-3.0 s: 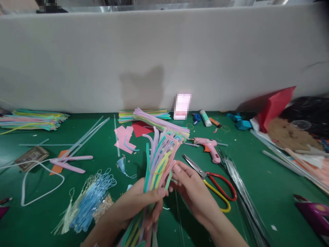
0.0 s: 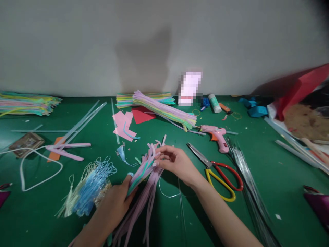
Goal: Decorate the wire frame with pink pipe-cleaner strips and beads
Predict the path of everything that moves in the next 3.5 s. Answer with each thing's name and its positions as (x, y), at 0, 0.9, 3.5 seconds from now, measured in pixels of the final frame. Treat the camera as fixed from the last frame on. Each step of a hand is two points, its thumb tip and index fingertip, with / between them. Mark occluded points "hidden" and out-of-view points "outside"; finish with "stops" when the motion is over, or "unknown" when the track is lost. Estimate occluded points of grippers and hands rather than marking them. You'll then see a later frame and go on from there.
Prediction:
multicolored pipe-cleaner bunch: (129, 193) (132, 197) (118, 207)
single pink pipe cleaner: hidden (155, 166) (213, 136)
left hand: (134, 186)/(134, 180) (129, 195)/(131, 183) (124, 211)/(127, 209)
right hand: (153, 164)/(154, 154) (163, 143)/(165, 147) (279, 112)/(283, 115)

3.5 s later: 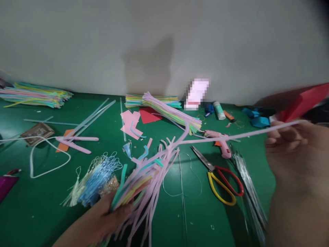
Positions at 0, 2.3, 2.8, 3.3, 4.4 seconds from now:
multicolored pipe-cleaner bunch: (125, 199) hidden hidden hidden (150, 165)
single pink pipe cleaner: (218, 139) (153, 163) (168, 178) (165, 186) hidden
right hand: (282, 121)/(286, 124) (183, 139)/(183, 144) (186, 136)/(186, 140) (174, 142)/(173, 144) (160, 137)/(157, 159)

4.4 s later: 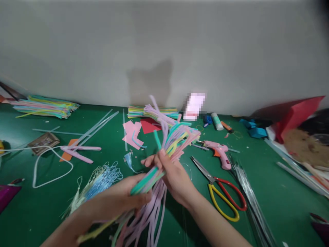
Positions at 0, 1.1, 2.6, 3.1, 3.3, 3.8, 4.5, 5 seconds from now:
multicolored pipe-cleaner bunch: (152, 175) (182, 122) (155, 109) (153, 110) (155, 111) stops
pink pipe-cleaner bunch: (153, 209) (153, 209) (153, 209) (153, 209) (153, 209) (153, 209) (151, 198) (137, 181)
lavender and green pipe-cleaner bundle: (167, 120) (167, 120) (147, 116) (150, 118) stops
thin wire frame: (182, 190) (182, 190) (182, 190) (182, 190) (182, 190) (182, 190) (182, 190) (173, 187)
right hand: (161, 149)/(158, 169) (167, 117)/(173, 117) (154, 117)/(153, 111) (154, 118)/(154, 112) (157, 121)/(155, 113) (225, 198)/(219, 187) (201, 240)/(193, 228) (180, 186)/(178, 186)

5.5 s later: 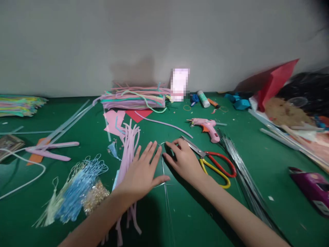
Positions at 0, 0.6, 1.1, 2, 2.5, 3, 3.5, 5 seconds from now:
thin wire frame: (164, 169) (165, 170) (164, 170) (173, 196) (174, 198) (175, 196) (175, 195) (174, 177)
left hand: (169, 176)/(162, 148) (169, 175)/(163, 151) (167, 172)/(160, 155) (179, 173)/(178, 176) (181, 176)/(179, 179) (179, 174)/(177, 177) (178, 173)/(177, 177) (154, 189)/(150, 186)
right hand: (166, 153)/(165, 144) (165, 145)/(158, 141) (163, 143)/(160, 142) (173, 154)/(168, 159) (171, 161)/(174, 167) (172, 154)/(167, 163) (167, 161)/(171, 165) (180, 152)/(182, 154)

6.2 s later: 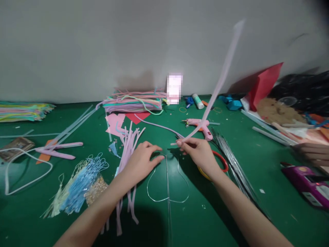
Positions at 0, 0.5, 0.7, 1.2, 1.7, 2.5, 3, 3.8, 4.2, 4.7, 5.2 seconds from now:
thin wire frame: (168, 180) (168, 182) (168, 182) (171, 180) (176, 179) (179, 189) (180, 189) (178, 189) (177, 188) (182, 186) (185, 181)
single pink pipe cleaner: (216, 93) (223, 108) (232, 123) (234, 102) (231, 118) (210, 130) (208, 129) (208, 132) (211, 129) (209, 135) (204, 129)
left hand: (163, 156)/(161, 153) (167, 161)/(162, 157) (167, 158)/(163, 150) (172, 155)/(167, 147) (176, 154)/(171, 151) (179, 159)/(174, 152) (180, 160)/(174, 151) (183, 164)/(176, 155) (185, 164)/(179, 164) (186, 158)/(185, 166) (186, 155)/(184, 158)
right hand: (177, 141)/(175, 143) (174, 149)/(174, 150) (175, 148)/(174, 151) (178, 152)/(177, 152) (179, 150)/(178, 151) (176, 159)/(177, 157) (178, 161)/(179, 161) (176, 166)/(178, 163) (176, 165)/(178, 165) (182, 164)/(182, 161) (184, 159)/(182, 155)

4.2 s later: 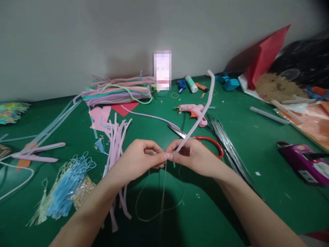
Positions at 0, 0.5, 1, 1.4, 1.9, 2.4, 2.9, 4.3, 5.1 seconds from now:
thin wire frame: (164, 187) (169, 184) (172, 180) (173, 178) (171, 180) (169, 179) (168, 181) (173, 178) (171, 177)
single pink pipe cleaner: (202, 115) (200, 123) (194, 116) (182, 112) (195, 106) (195, 101) (238, 97) (122, 104) (129, 123)
left hand: (174, 158)/(168, 158) (174, 152)/(174, 160) (173, 148)/(172, 152) (173, 149)/(173, 153) (177, 151)/(174, 154) (173, 150)/(171, 154) (171, 150)/(171, 154) (175, 152)/(173, 152) (171, 151)/(171, 153)
right hand: (163, 160)/(167, 159) (170, 159)/(171, 154) (171, 153)/(171, 148) (171, 151)/(172, 148) (170, 158)/(172, 150) (174, 151)/(169, 144) (174, 151)/(173, 151) (174, 137)/(166, 137) (166, 153)/(172, 151)

